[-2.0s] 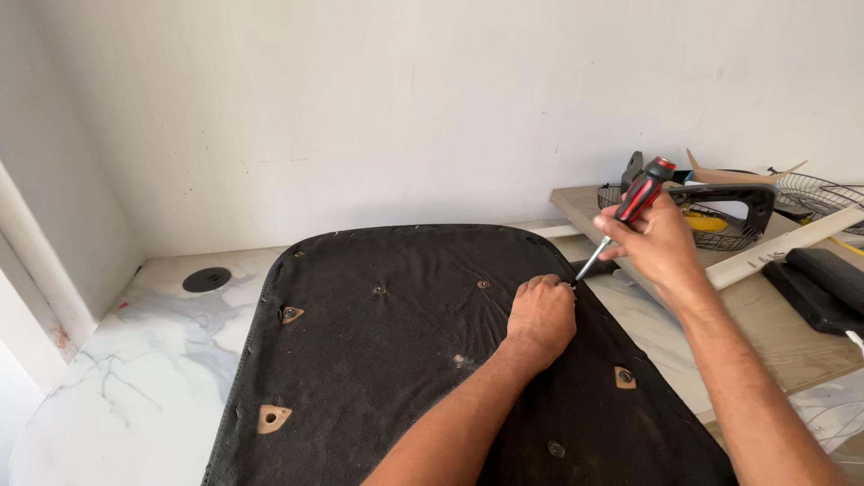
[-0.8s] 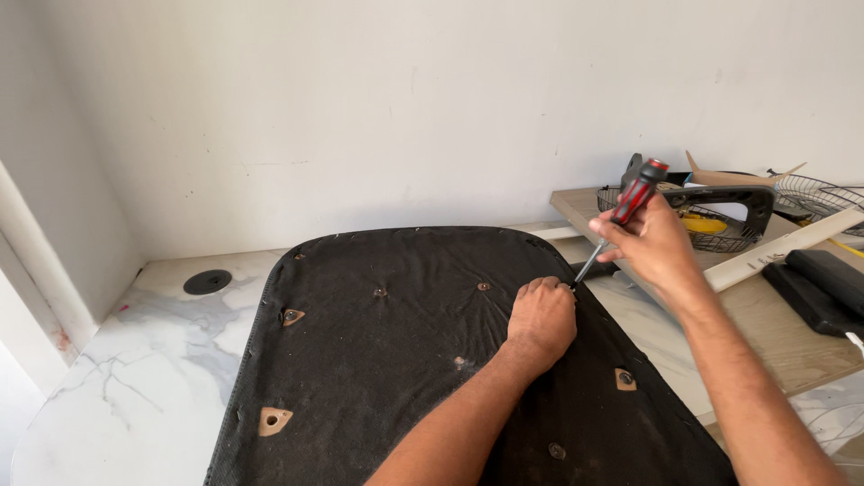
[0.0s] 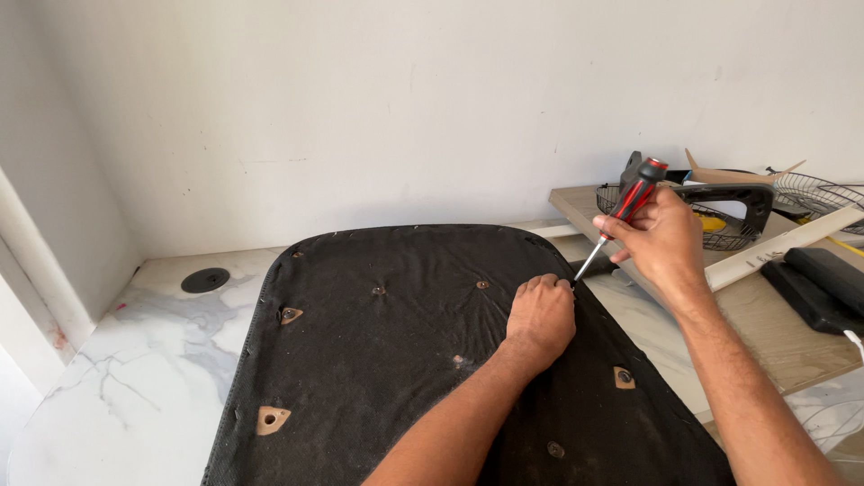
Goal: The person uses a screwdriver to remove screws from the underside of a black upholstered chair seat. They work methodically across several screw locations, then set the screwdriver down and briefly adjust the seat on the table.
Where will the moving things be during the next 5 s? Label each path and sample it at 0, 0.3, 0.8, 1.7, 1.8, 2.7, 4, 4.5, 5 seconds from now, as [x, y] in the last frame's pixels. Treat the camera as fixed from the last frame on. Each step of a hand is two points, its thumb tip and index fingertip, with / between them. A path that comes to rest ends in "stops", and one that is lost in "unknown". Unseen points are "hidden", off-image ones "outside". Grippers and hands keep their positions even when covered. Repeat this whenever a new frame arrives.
right hand: [609, 224]/[630, 208] [603, 221]/[626, 211] [601, 225]/[612, 204] [601, 226]/[619, 209] [598, 217]/[616, 199] [596, 224]/[615, 196] [602, 228]/[612, 208] [615, 226]/[619, 195] [605, 223]/[629, 194]

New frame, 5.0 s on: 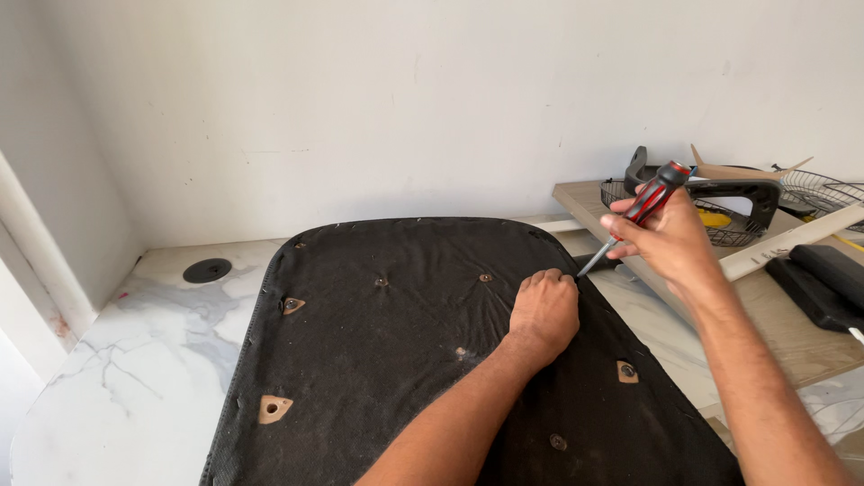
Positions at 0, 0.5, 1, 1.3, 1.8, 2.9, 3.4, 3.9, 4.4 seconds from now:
red and black screwdriver: [633, 215] [628, 214] [631, 217] [670, 212] [645, 286] [594, 270] [600, 258] [650, 217] [634, 219]
right hand: [611, 218]/[636, 189] [612, 222]/[631, 203] [622, 211]/[620, 209] [668, 195]/[675, 200] [663, 282]/[659, 281] [599, 276]/[596, 263] [605, 268]/[605, 256] [663, 188]/[679, 191] [632, 205]/[657, 196]

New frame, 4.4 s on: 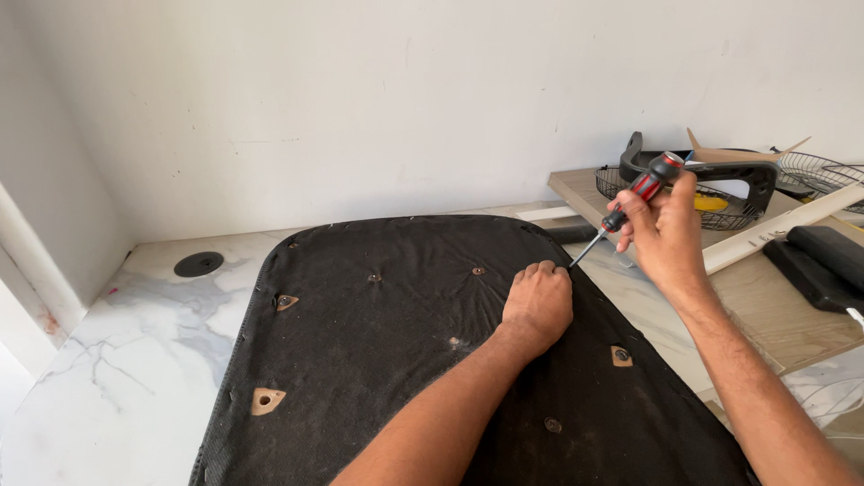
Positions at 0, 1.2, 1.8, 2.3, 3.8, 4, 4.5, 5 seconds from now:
red and black screwdriver: [626, 208] [604, 195] [606, 197] [614, 203] stops
right hand: [624, 193]/[649, 183] [591, 203]/[599, 186] [590, 210]/[601, 187] [594, 208]/[612, 188] [593, 210]/[603, 191] [590, 211]/[611, 191] [592, 211]/[605, 196] [598, 216]/[606, 195]

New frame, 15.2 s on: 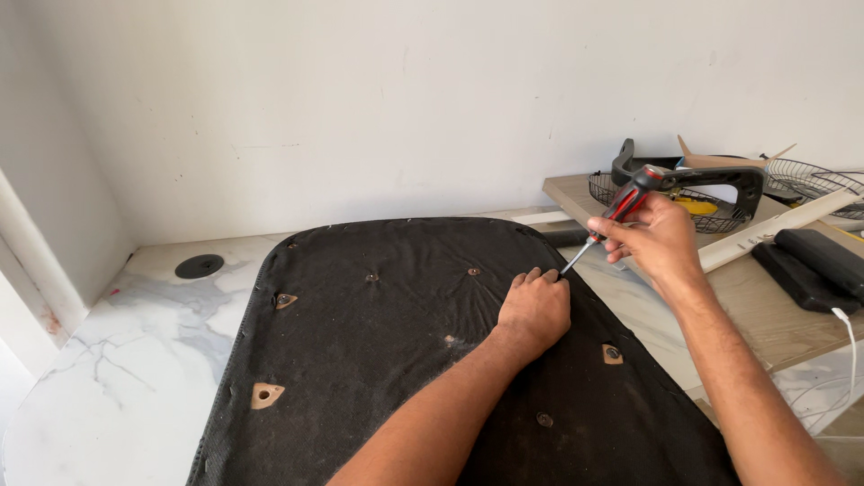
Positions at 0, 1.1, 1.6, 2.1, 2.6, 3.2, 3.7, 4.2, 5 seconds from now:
red and black screwdriver: [612, 216] [612, 215] [618, 217] [610, 215] [616, 217] [608, 215] [601, 211] [601, 208] [593, 204]
left hand: [558, 301]/[556, 301] [561, 300]/[555, 299] [561, 302]/[554, 301] [560, 301]/[555, 298] [564, 302]/[556, 303] [561, 301]/[554, 297] [560, 301]/[554, 297] [563, 302]/[554, 301] [560, 297]/[550, 281]
right hand: [599, 224]/[609, 212] [604, 218]/[608, 206] [603, 216]/[614, 206] [601, 218]/[605, 206] [605, 218]/[614, 205] [600, 216]/[605, 203] [580, 214]/[603, 208] [588, 216]/[594, 206] [573, 208]/[593, 206]

